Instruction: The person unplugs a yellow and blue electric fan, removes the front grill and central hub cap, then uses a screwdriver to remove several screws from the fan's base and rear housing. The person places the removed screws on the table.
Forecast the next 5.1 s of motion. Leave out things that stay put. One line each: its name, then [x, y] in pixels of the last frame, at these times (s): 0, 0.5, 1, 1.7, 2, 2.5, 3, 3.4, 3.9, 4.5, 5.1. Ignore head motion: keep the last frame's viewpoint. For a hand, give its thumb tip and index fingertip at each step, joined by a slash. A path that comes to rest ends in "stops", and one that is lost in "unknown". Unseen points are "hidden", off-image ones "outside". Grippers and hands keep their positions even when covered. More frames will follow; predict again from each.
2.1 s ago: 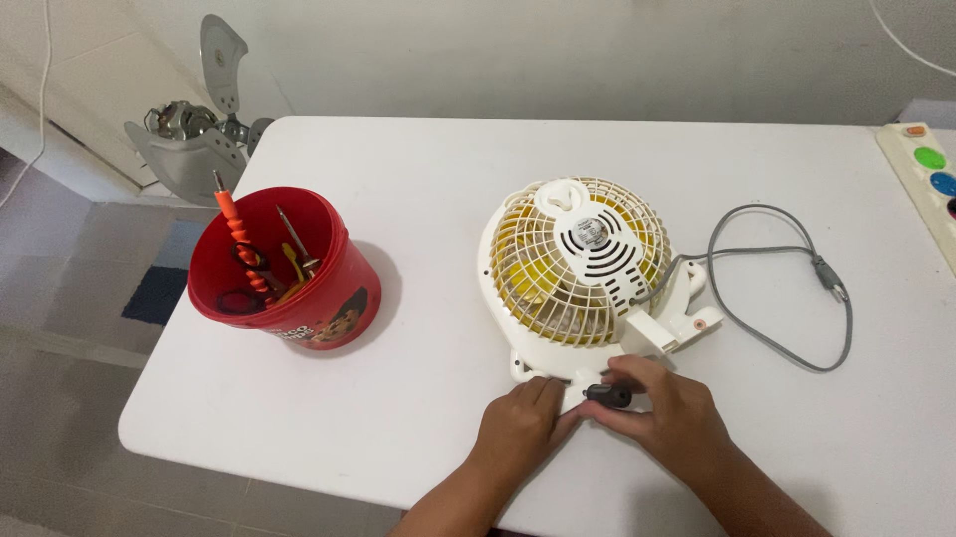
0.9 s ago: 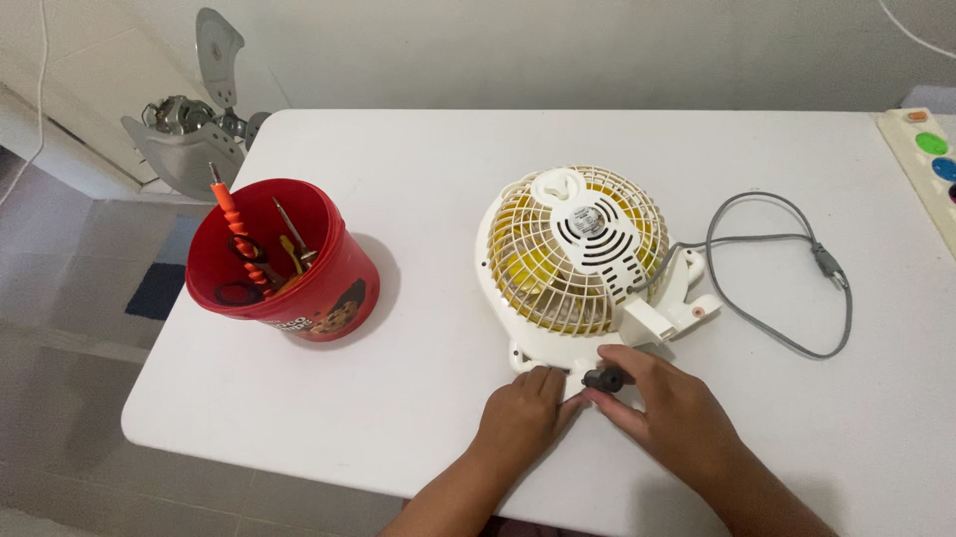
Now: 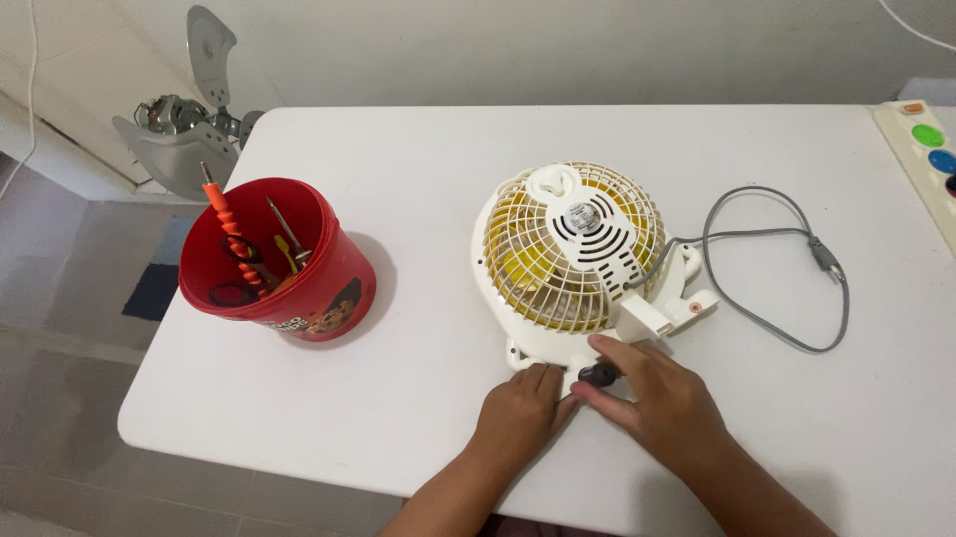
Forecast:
right hand: [578, 392]/[597, 337] [589, 397]/[578, 356] [587, 397]/[598, 340] [568, 386]/[592, 321] [585, 395]/[610, 345] [582, 396]/[596, 349] [589, 400]/[591, 353] [590, 394]/[597, 343] [578, 403]/[588, 338] [601, 398]/[587, 357] [589, 402]/[589, 343]

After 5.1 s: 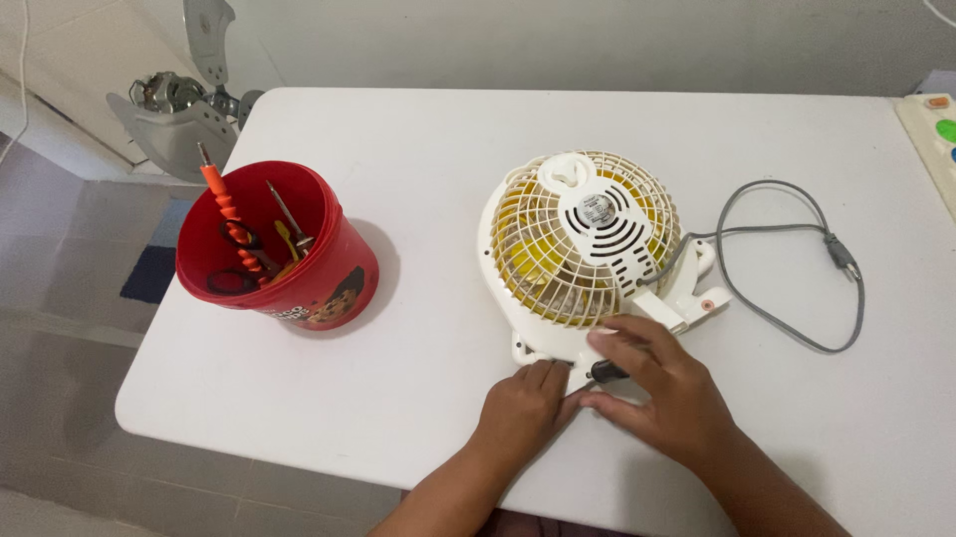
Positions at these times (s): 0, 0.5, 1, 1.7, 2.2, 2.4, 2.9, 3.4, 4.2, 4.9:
black and yellow screwdriver: [605, 371] [605, 369] [606, 375] [608, 366] [610, 373] [612, 372] [614, 372] [618, 369] [643, 374] [654, 369]
left hand: [585, 397]/[562, 373] [584, 398]/[561, 372] [584, 399]/[563, 370] [585, 397]/[562, 371] [585, 398]/[562, 374] [584, 398]/[563, 372] [584, 399]/[562, 369] [586, 400]/[562, 370] [593, 395]/[588, 385] [595, 389]/[594, 380]
right hand: [596, 397]/[598, 337] [601, 389]/[599, 341] [614, 390]/[591, 350] [602, 386]/[608, 341] [616, 387]/[599, 350] [618, 385]/[603, 349] [620, 385]/[605, 348] [622, 386]/[611, 348] [637, 390]/[640, 358] [650, 383]/[653, 348]

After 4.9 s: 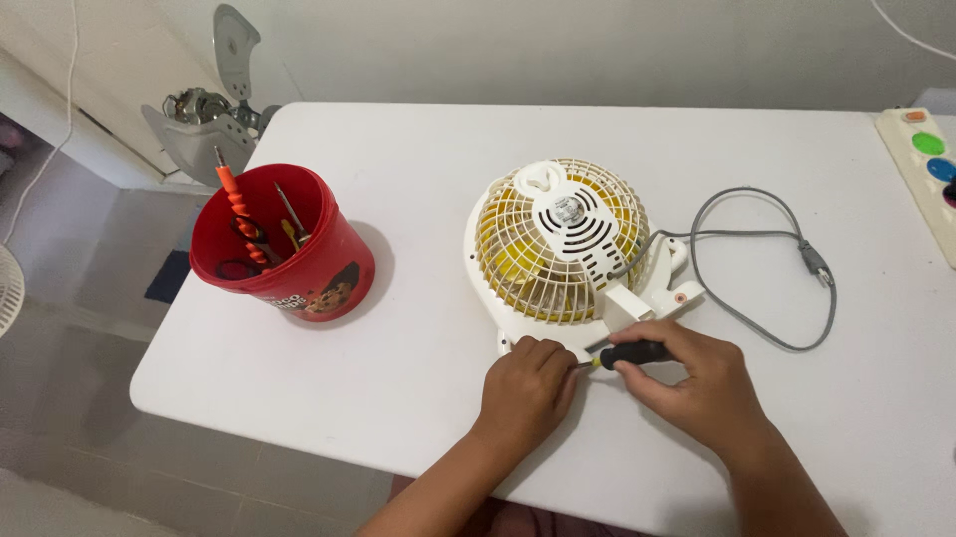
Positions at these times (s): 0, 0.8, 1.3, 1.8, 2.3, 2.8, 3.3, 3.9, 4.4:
white and yellow electric fan: [565, 255] [567, 257] [567, 257] [567, 257] [562, 258] [551, 255] [583, 265] [553, 268] [554, 263]
black and yellow screwdriver: [623, 355] [632, 340] [649, 345] [891, 425] outside outside outside [681, 450] [644, 408]
small metal screw: [574, 367] [563, 361] [570, 369] [603, 388] [836, 430] outside outside hidden hidden
left hand: [571, 376]/[570, 367] [557, 369]/[559, 358] [562, 372]/[567, 361] [589, 391]/[581, 342] [568, 394]/[564, 368] [559, 391]/[553, 361] [585, 402]/[580, 378] [529, 414]/[529, 360] [551, 324]/[524, 220]
right hand: [620, 368]/[623, 335] [646, 342]/[653, 313] [636, 360]/[626, 331] [638, 396]/[633, 381] outside outside outside [699, 408]/[674, 399] [672, 370]/[644, 374]

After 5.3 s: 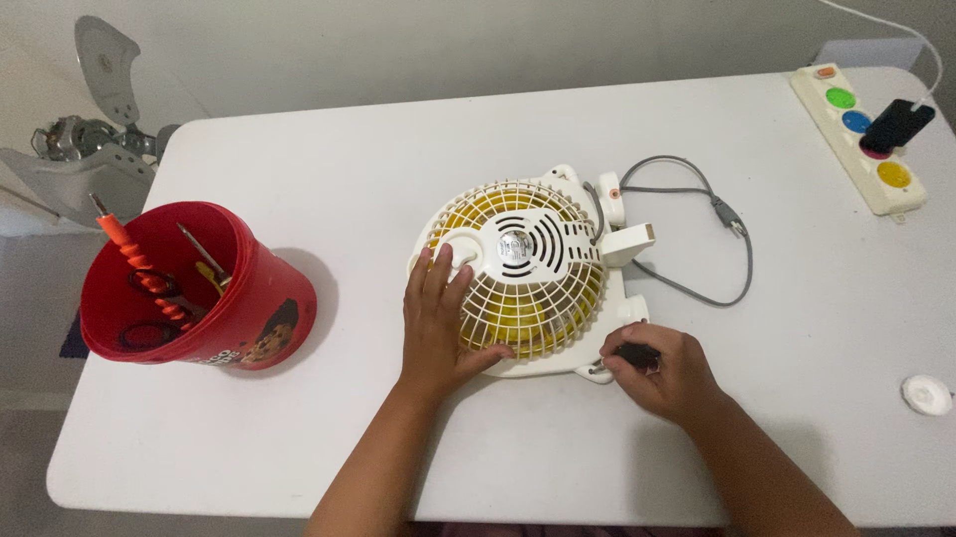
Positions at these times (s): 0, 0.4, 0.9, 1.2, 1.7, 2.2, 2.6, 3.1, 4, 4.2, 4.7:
black and yellow screwdriver: [632, 355] [616, 368] [613, 368] [609, 373] [616, 370] [616, 369] [609, 361] [621, 355] [616, 370] [621, 360] [625, 358]
left hand: [516, 356]/[468, 268] [517, 354]/[470, 267] [515, 353]/[468, 265] [516, 354]/[468, 266] [517, 355]/[470, 268] [518, 354]/[470, 268] [518, 351]/[469, 272] [515, 351]/[467, 272] [603, 427]/[612, 407] [571, 373]/[611, 383] [567, 356]/[611, 368]
right hand: [610, 358]/[620, 335] [594, 372]/[613, 347] [584, 385]/[612, 347] [584, 387]/[603, 354] [602, 377]/[618, 347] [628, 386]/[612, 353] [613, 381]/[594, 339] [600, 367]/[609, 314] [619, 389]/[609, 361] [603, 383]/[609, 339] [619, 380]/[625, 334]

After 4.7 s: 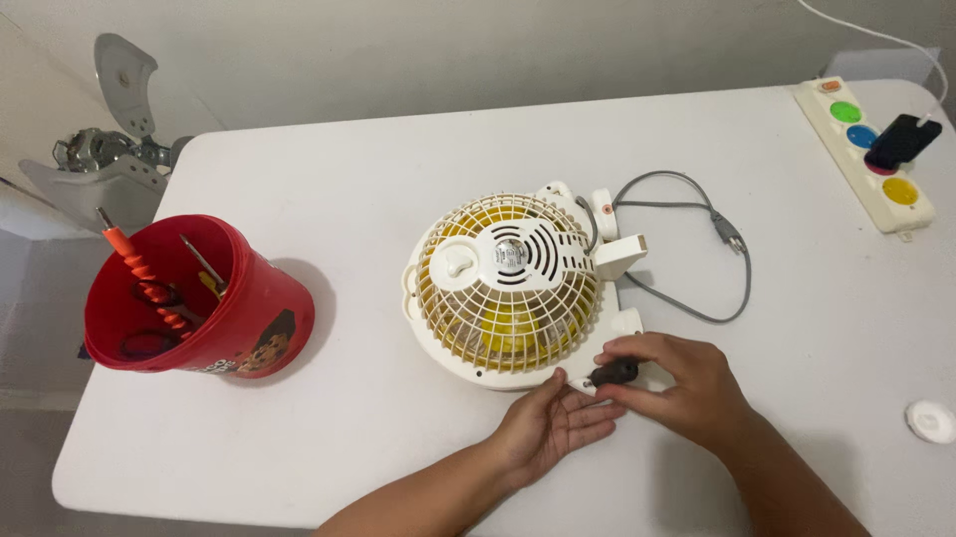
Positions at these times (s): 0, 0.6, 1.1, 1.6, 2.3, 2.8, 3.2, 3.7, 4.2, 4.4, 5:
right hand: [607, 395]/[612, 348] [594, 390]/[608, 342] [607, 400]/[586, 364] [596, 397]/[604, 342] [583, 388]/[593, 343] [602, 400]/[585, 359] [595, 397]/[608, 347] [596, 403]/[596, 351] [593, 400]/[596, 343] [597, 393]/[610, 339] [594, 393]/[605, 321]

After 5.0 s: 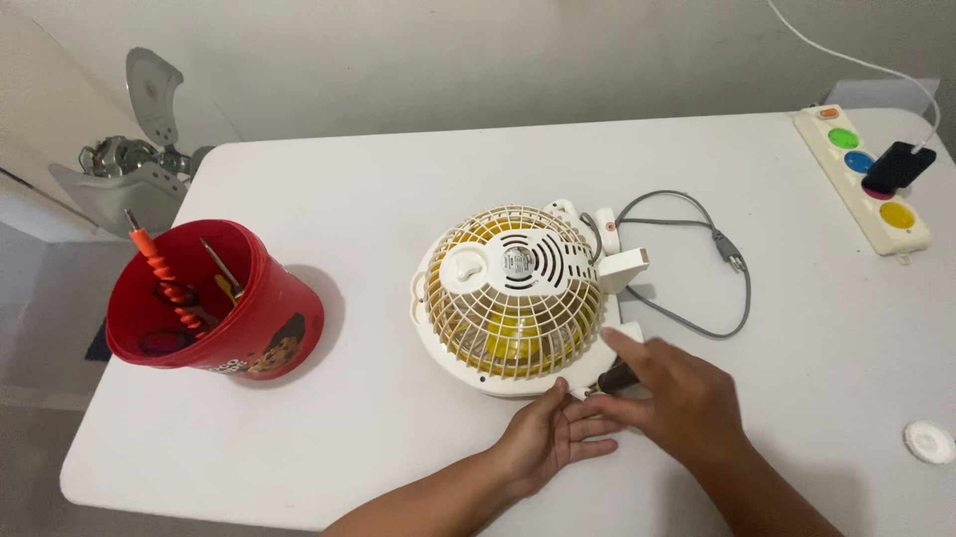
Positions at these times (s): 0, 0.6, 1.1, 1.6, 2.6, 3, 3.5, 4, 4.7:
black and yellow screwdriver: [614, 379] [624, 379] [630, 376] [635, 373] [672, 355] [663, 402] [656, 410] [651, 412] [608, 445]
small metal screw: hidden [586, 391] [586, 391] [583, 391] [580, 398] hidden hidden hidden [565, 433]
left hand: [558, 379]/[605, 396] [557, 378]/[605, 389] [589, 441]/[588, 425] [585, 413]/[580, 387] [573, 408]/[569, 400] [558, 429]/[563, 435] [557, 427]/[562, 434] [557, 427]/[564, 429] [559, 439]/[566, 436]
right hand: [597, 405]/[609, 334] [621, 398]/[615, 345] [628, 396]/[622, 344] [631, 391]/[632, 341] [642, 364]/[639, 337] [593, 413]/[586, 383] [595, 410]/[600, 401] [611, 432]/[615, 435] [573, 453]/[566, 434]

